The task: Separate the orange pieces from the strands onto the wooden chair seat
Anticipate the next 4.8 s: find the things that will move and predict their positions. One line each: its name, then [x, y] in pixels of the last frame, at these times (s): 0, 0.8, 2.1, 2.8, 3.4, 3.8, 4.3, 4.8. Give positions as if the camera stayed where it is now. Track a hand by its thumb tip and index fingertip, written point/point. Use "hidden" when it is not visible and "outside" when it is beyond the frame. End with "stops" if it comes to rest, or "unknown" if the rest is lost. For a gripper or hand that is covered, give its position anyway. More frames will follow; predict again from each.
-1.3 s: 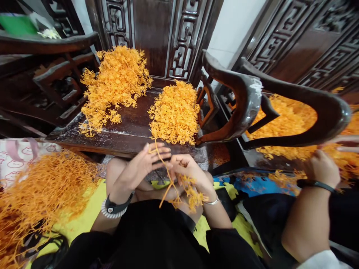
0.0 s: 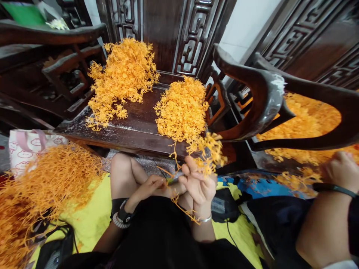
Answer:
orange plastic branched strand: [194, 172] [181, 181] [154, 179] [153, 157] [141, 157] [157, 166] [160, 194] [170, 195]
left hand: [165, 179]/[164, 190] [178, 175]/[177, 163] [149, 185]/[157, 183] [148, 164]/[148, 174] [145, 155]/[151, 155] [157, 165]/[155, 183] [166, 177]/[158, 192] [161, 198]/[154, 219]

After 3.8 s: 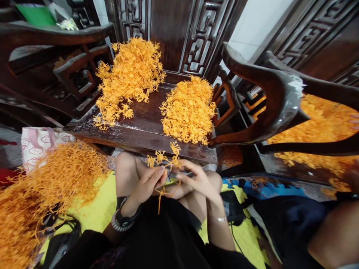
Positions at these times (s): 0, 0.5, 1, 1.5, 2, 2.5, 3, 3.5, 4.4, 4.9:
orange plastic branched strand: [164, 168] [167, 196] [178, 199] [164, 185] [189, 196] [169, 189] [169, 195] [180, 207] [157, 181] [161, 212]
left hand: [164, 167]/[161, 185] [172, 180]/[164, 194] [168, 201]/[160, 221] [170, 177]/[171, 182] [185, 191]/[181, 207] [161, 179]/[161, 191] [167, 187]/[163, 201] [166, 206]/[155, 228] [156, 169]/[158, 182] [154, 191]/[146, 212]
right hand: [175, 179]/[172, 170] [167, 158]/[175, 175] [231, 153]/[221, 186] [185, 147]/[180, 173] [245, 160]/[222, 193] [212, 175]/[189, 157] [178, 165]/[194, 183] unknown

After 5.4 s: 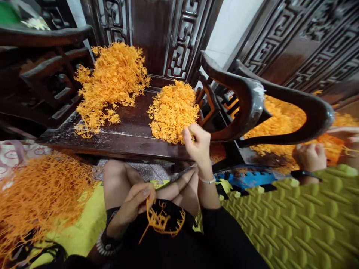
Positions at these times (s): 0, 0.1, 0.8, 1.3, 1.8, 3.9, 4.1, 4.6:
orange plastic branched strand: [160, 219] [155, 214] [141, 218] [141, 204] [140, 203] hidden hidden hidden
left hand: [150, 186]/[149, 205] [148, 186]/[148, 202] [138, 194]/[138, 201] [136, 197]/[141, 196] [141, 198]/[144, 202] [49, 180]/[22, 184] [73, 178]/[44, 177] [144, 170]/[143, 163]
right hand: [185, 129]/[184, 139] [189, 114]/[187, 121] [170, 123]/[173, 120] [153, 190]/[151, 181] [147, 191]/[154, 191] [264, 154]/[255, 152] [236, 158]/[223, 155] [175, 146]/[176, 139]

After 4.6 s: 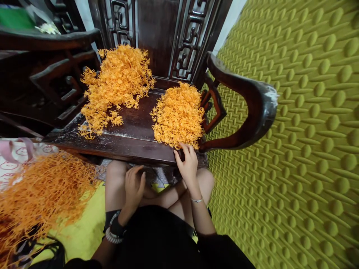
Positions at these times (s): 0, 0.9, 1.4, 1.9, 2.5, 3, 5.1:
orange plastic branched strand: hidden hidden [95, 124] [100, 116] [97, 132] [91, 152] [125, 174]
small orange plastic piece: hidden [173, 156] [189, 146] [185, 147] hidden hidden hidden
left hand: [143, 174]/[143, 167] [170, 162]/[170, 150] [123, 127]/[116, 118] [107, 122]/[94, 111] [94, 130]/[98, 123] [41, 140]/[71, 147] unknown
right hand: [177, 151]/[178, 143] [177, 158]/[177, 157] [187, 148]/[186, 144] [180, 145]/[183, 142] [106, 139]/[109, 115] [115, 150]/[114, 143] [166, 185]/[166, 190]

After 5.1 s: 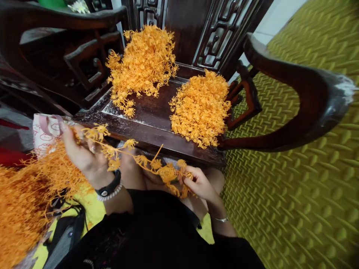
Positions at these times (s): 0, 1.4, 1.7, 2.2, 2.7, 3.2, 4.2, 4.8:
orange plastic branched strand: [143, 161] [164, 189] [164, 194] [167, 204] [142, 187] [124, 142] [119, 145] [145, 192]
right hand: [181, 178]/[181, 182] [182, 176]/[180, 172] [176, 179]/[169, 169] [199, 175]/[188, 175] [205, 170]/[199, 164] [184, 142]/[184, 149] [191, 141]/[186, 138] [161, 173]/[154, 166]

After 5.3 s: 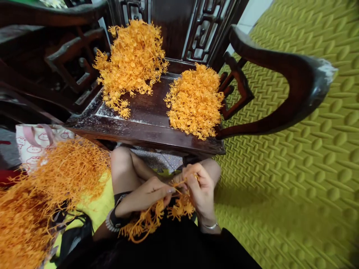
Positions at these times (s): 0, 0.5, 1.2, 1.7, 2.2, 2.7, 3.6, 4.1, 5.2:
orange plastic branched strand: [160, 209] [145, 252] [143, 203] [153, 199] [154, 213] [170, 218] [167, 188] [167, 197] [152, 186]
handful of orange plastic pieces: hidden hidden hidden hidden [185, 181] [199, 200] [192, 181] [186, 182] [213, 132]
left hand: [174, 187]/[163, 207] [153, 215]/[139, 242] [150, 178]/[155, 185] [160, 174]/[162, 182] [165, 182]/[160, 200] [165, 206]/[154, 226] [164, 191]/[169, 183] [174, 190]/[179, 172] [149, 173]/[154, 189]
right hand: [190, 173]/[187, 178] [299, 242]/[263, 243] [164, 181]/[161, 172] [162, 175]/[164, 170] [174, 167]/[178, 184] [214, 186]/[193, 201] [177, 168]/[183, 189] [173, 168]/[175, 185] [210, 116]/[212, 135]

